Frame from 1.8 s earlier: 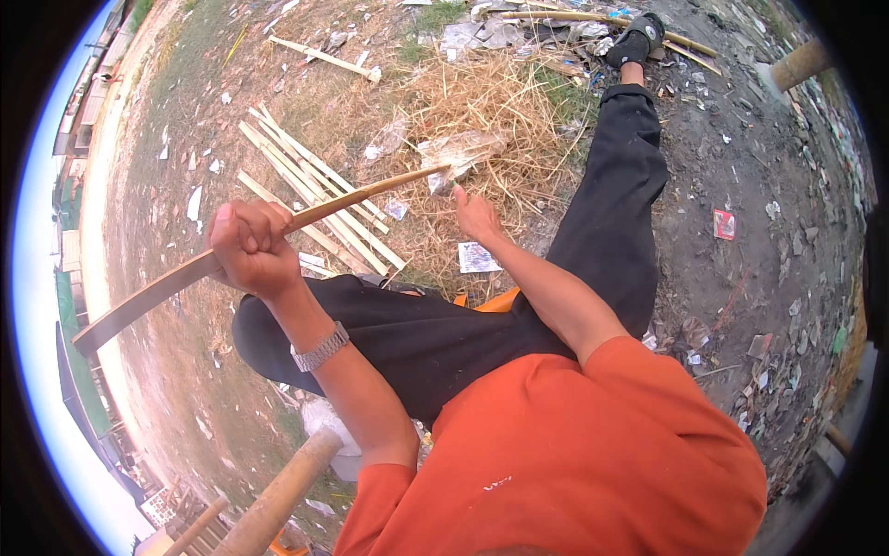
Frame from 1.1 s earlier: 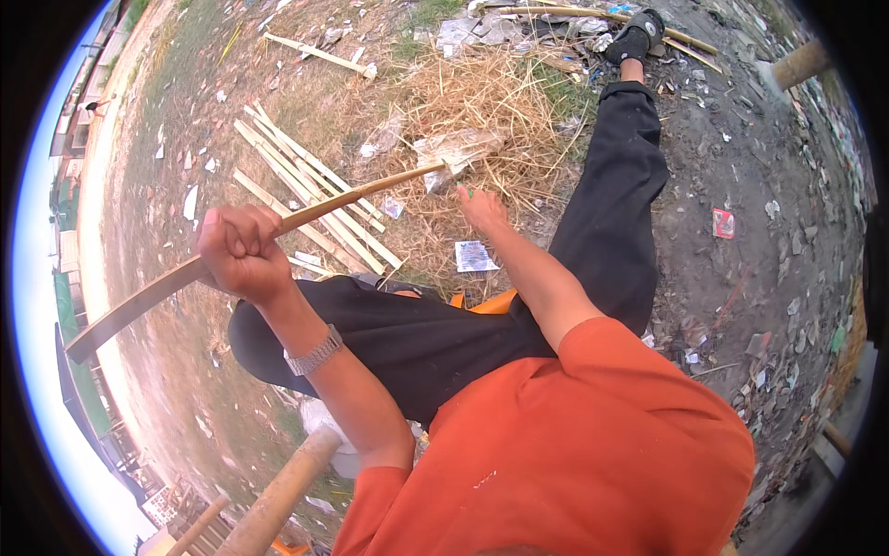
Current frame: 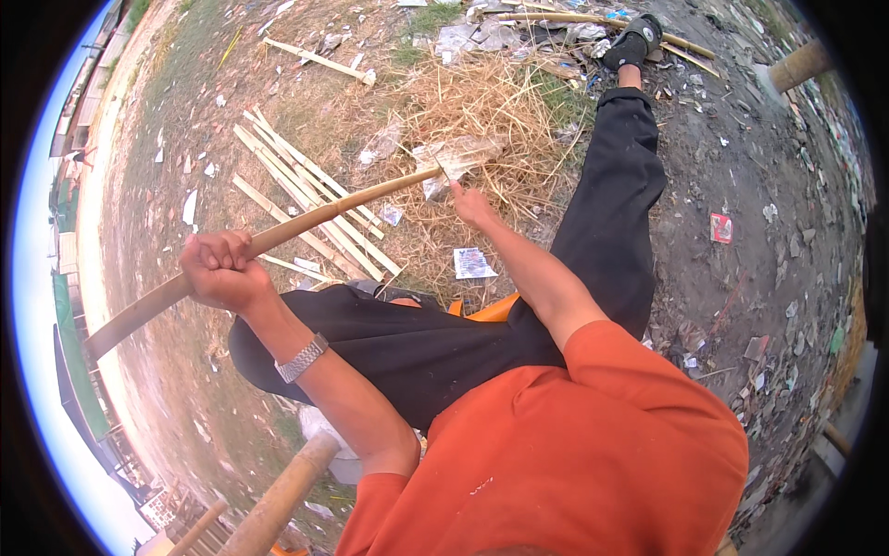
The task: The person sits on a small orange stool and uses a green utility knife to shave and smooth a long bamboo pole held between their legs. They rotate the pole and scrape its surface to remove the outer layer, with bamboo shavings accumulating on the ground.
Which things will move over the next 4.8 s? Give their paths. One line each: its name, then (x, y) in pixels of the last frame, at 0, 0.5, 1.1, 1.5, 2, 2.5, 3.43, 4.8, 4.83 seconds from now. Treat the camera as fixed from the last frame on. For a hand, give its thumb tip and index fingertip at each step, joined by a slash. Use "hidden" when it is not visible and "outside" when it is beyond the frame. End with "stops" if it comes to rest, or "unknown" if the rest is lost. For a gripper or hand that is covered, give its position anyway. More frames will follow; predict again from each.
long split bamboo pole: (283, 232) (276, 245) (277, 246) (285, 255) (283, 261) (291, 257) (294, 257) (270, 196) (273, 191)
green utility knife: (447, 175) (449, 169) (442, 168) (446, 177) (421, 187) (431, 195) (435, 186) (454, 172) (454, 173)
left hand: (188, 242)/(206, 270) (187, 254)/(204, 280) (187, 255)/(205, 285) (191, 278)/(211, 306) (200, 282)/(221, 310) (207, 274)/(227, 305) (219, 281)/(233, 309) (221, 150)/(230, 192) (219, 145)/(228, 187)
right hand: (453, 182)/(463, 202) (455, 175)/(468, 197) (448, 167)/(460, 190) (450, 181)/(464, 199) (428, 186)/(449, 217) (434, 196)/(451, 216) (442, 189)/(458, 211) (457, 179)/(464, 192) (455, 180)/(464, 191)

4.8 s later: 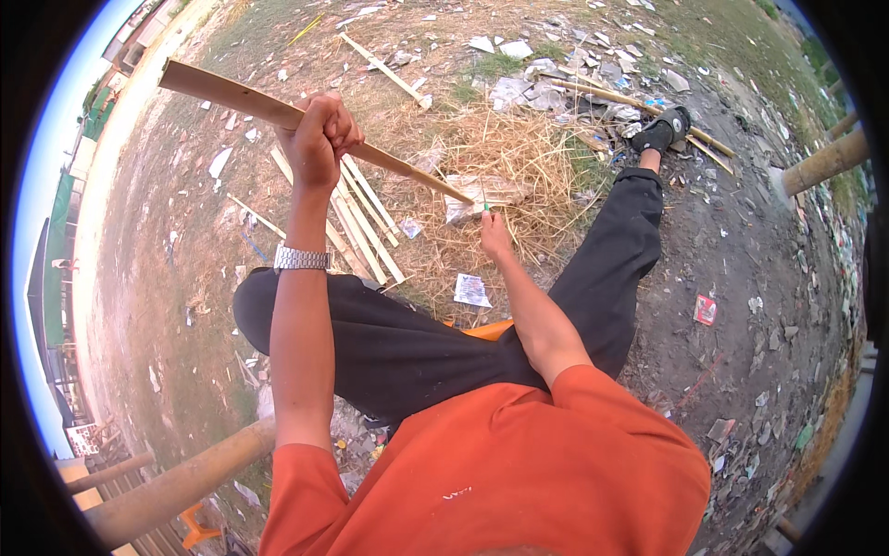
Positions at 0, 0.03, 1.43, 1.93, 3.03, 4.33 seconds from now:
long split bamboo pole: (358, 149) (363, 145) (354, 129) (369, 142) (368, 143) (383, 142)
green utility knife: (485, 206) (484, 206) (497, 226) (454, 198) (447, 197) (459, 198)
left hand: (335, 95)/(327, 130) (336, 90)/(328, 125) (312, 70)/(302, 102) (326, 85)/(321, 119) (323, 86)/(320, 121) (342, 83)/(333, 118)
right hand: (485, 212)/(487, 227) (484, 212)/(488, 225) (493, 232)/(501, 241) (454, 203)/(459, 218) (449, 206)/(455, 219) (462, 208)/(466, 221)

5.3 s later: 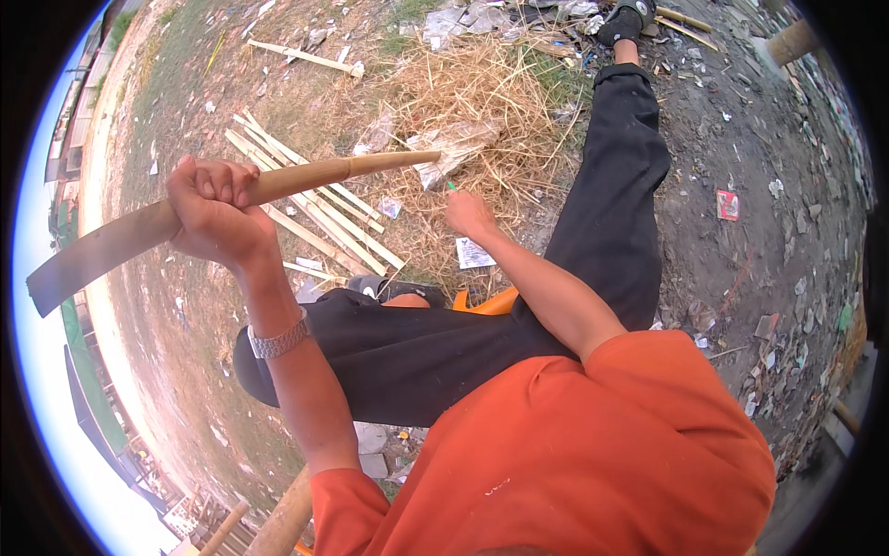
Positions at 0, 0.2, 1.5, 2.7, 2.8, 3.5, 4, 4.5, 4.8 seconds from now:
long split bamboo pole: (278, 182) (269, 185) (189, 211) (286, 187) (290, 180) (288, 182) (288, 176) (270, 185) (263, 192)
green utility knife: (451, 186) (440, 165) (429, 167) (424, 167) (438, 170) (445, 167) (454, 166) (468, 163) (448, 152)
left hand: (189, 157)/(197, 199) (178, 165)/(189, 203) (186, 152)/(212, 192) (175, 169)/(196, 221) (179, 163)/(199, 217) (173, 164)/(192, 215) (175, 158)/(191, 210) (168, 170)/(185, 215) (170, 174)/(194, 217)
right hand: (452, 191)/(460, 204) (443, 176)/(451, 187) (434, 177)/(445, 187) (431, 174)/(440, 185) (442, 177)/(449, 185) (447, 173)/(453, 182) (455, 171)/(463, 181) (469, 171)/(485, 173) (451, 161)/(460, 158)

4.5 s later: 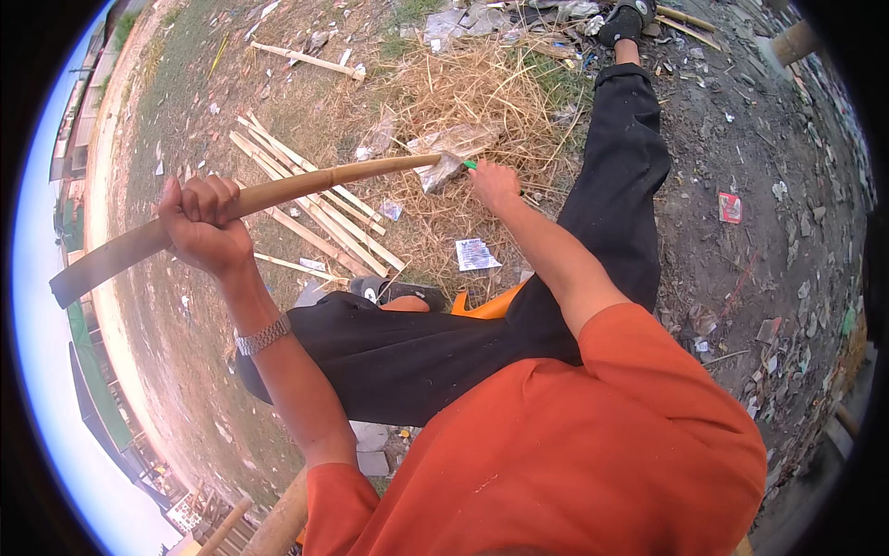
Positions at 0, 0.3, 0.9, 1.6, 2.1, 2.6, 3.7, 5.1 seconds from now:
long split bamboo pole: (269, 193) (262, 201) (274, 210) (273, 207) (257, 211) (256, 214) (279, 207) (262, 203)
green utility knife: (469, 165) (447, 157) (390, 190) (419, 174) (420, 169) (437, 167) (432, 177) (427, 178)
left hand: (171, 180)/(189, 223) (173, 184)/(197, 225) (191, 182)/(216, 226) (194, 169)/(214, 218) (188, 166)/(210, 210) (189, 166)/(212, 215) (173, 193)/(194, 239) (173, 178)/(194, 226)
right hand: (470, 174)/(486, 176) (450, 165)/(459, 162) (396, 206)/(412, 201) (419, 186)/(435, 184) (417, 181)/(431, 176) (437, 183)/(451, 184) (436, 184)/(449, 187) (450, 198)/(448, 184)

